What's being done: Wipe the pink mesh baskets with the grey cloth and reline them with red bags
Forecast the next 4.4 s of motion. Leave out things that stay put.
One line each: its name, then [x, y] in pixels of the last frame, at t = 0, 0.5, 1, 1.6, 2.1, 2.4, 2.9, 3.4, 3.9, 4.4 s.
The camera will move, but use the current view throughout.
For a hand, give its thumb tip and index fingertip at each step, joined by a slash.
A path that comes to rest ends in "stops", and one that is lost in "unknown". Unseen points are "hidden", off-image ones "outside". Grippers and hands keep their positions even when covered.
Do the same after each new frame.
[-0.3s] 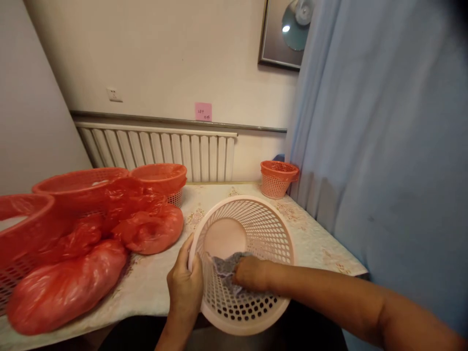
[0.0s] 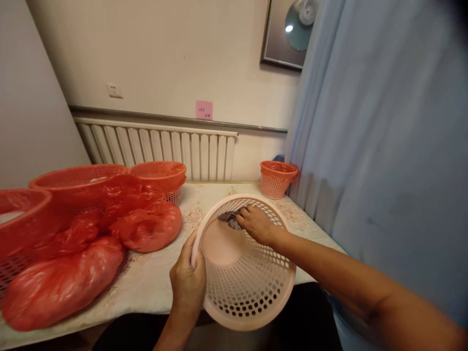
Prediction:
pink mesh basket: [244, 261] [247, 261] [227, 251] [220, 244] [219, 244] [222, 244] [230, 243] [238, 241] [240, 242] [237, 245]
grey cloth: [232, 218] [219, 263] [294, 218] [250, 218] [225, 227] [230, 231] [230, 233] [265, 228] [239, 233] [233, 215]
left hand: [198, 251]/[195, 231] [202, 251]/[199, 231] [183, 248]/[179, 232] [189, 266]/[189, 252] [183, 255]/[190, 256] [192, 251]/[198, 257] unknown
right hand: [243, 225]/[241, 226] [215, 253]/[210, 255] [305, 209]/[301, 204] [248, 237]/[240, 223] [223, 250]/[214, 237] [227, 255]/[217, 242] [219, 261]/[215, 233] [262, 233]/[262, 218] [228, 256]/[224, 236] [226, 215]/[224, 214]

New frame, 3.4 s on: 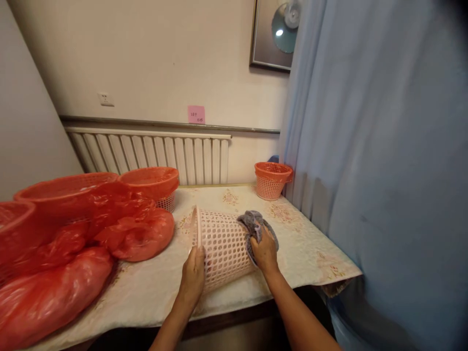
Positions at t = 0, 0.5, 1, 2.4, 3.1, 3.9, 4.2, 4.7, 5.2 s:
grey cloth: [257, 232] [227, 239] [223, 220] [224, 238] [219, 230] [222, 240] stops
left hand: [203, 248]/[205, 260] [201, 257]/[208, 255] [204, 275]/[209, 283] [204, 265]/[211, 256] [208, 277]/[211, 267] [208, 265]/[217, 257] [207, 266]/[218, 258] [206, 268]/[218, 262] [205, 270]/[216, 267]
right hand: [253, 237]/[253, 222] [216, 264]/[211, 243] [215, 220]/[213, 220] [214, 263]/[207, 241] [211, 250]/[204, 228] [212, 267]/[207, 245] [211, 268]/[207, 246] [210, 271]/[207, 248] [210, 273]/[206, 249]

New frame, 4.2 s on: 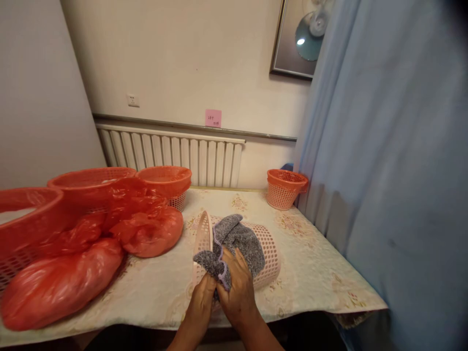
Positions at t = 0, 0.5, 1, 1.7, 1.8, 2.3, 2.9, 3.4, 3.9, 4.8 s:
pink mesh basket: [237, 255] [237, 256] [236, 255] [236, 254] [236, 254] [236, 255] [234, 254] [234, 253] [234, 254] [228, 252]
grey cloth: [232, 248] [231, 249] [231, 250] [230, 251] [230, 251] [229, 251] [229, 252] [229, 252] [228, 253] [269, 249]
left hand: [215, 273]/[226, 266] [214, 275]/[226, 270] [212, 277]/[224, 275] [211, 278]/[223, 273] [211, 278]/[222, 271] [211, 278]/[221, 269] [210, 278]/[221, 271] [210, 279]/[222, 272] [210, 280]/[222, 271] [212, 272]/[221, 264]
right hand: [219, 277]/[217, 252] [218, 279]/[216, 254] [217, 282]/[216, 255] [216, 283]/[216, 257] [216, 284]/[216, 258] [216, 284]/[216, 258] [215, 284]/[215, 259] [214, 284]/[215, 259] [214, 286]/[215, 261] [265, 255]/[270, 245]

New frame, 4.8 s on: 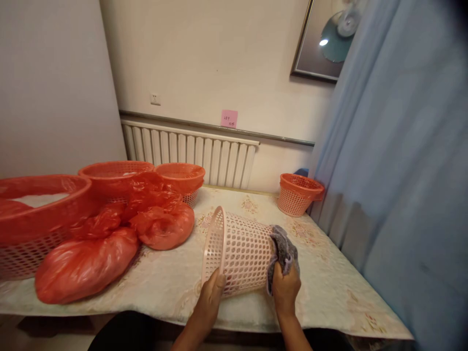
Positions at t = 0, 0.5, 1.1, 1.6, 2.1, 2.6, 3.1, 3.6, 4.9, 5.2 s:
pink mesh basket: [241, 253] [245, 256] [246, 263] [241, 261] [245, 260] [245, 267] [242, 270] [241, 259] [243, 260] [245, 259]
grey cloth: [282, 255] [240, 254] [244, 244] [285, 253] [247, 260] [244, 242] [278, 252] [269, 270] hidden [257, 270]
left hand: [225, 272]/[233, 265] [221, 275]/[230, 270] [227, 279]/[231, 262] [230, 278]/[236, 266] [228, 282]/[236, 268] [229, 297]/[235, 280] [232, 284]/[237, 268] [230, 281]/[236, 270] [233, 287]/[240, 265] [236, 286]/[244, 272]
right hand: [278, 261]/[283, 251] [224, 283]/[228, 259] [233, 258]/[228, 235] [280, 254]/[279, 244] [234, 283]/[235, 259] [236, 251]/[229, 230] [269, 254]/[266, 239] [254, 289]/[260, 268] unknown

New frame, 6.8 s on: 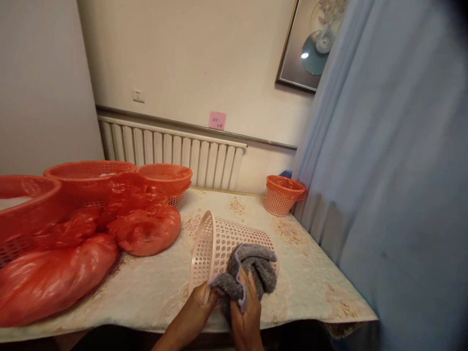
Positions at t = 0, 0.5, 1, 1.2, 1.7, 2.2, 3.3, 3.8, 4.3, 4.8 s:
grey cloth: [247, 275] [239, 251] [266, 256] [266, 256] [265, 254] [230, 254] [258, 260] [228, 245] [233, 251] [270, 263]
left hand: [222, 291]/[230, 285] [223, 292]/[231, 282] [220, 302]/[230, 289] [220, 293]/[230, 275] [221, 278]/[227, 268] unknown
right hand: [234, 295]/[239, 270] [233, 254]/[229, 232] [262, 254]/[262, 239] [260, 256]/[261, 240] [257, 261]/[260, 244] [214, 284]/[218, 253] [245, 280]/[250, 258] [222, 257]/[221, 234] [224, 267]/[225, 243] [269, 270]/[272, 257]

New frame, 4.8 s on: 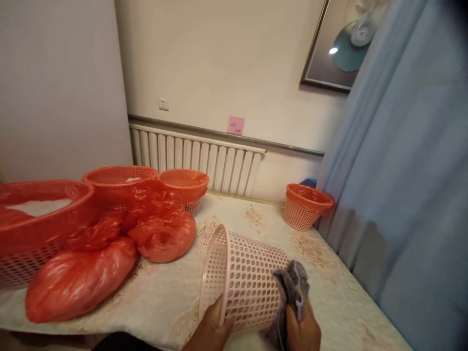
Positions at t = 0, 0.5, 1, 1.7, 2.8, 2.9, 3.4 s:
grey cloth: [292, 292] [248, 280] [251, 276] [264, 294] [287, 278] [290, 285] [249, 283]
left hand: [236, 315]/[241, 290] [233, 325]/[238, 301] [239, 308]/[239, 280] [236, 310]/[240, 282] [229, 319]/[239, 283] [229, 317]/[239, 282] [232, 317]/[240, 295]
right hand: [290, 301]/[294, 284] [233, 295]/[235, 264] [237, 288]/[238, 259] [250, 318]/[257, 289] [283, 276]/[281, 257] [289, 285]/[290, 266] [232, 307]/[236, 274]

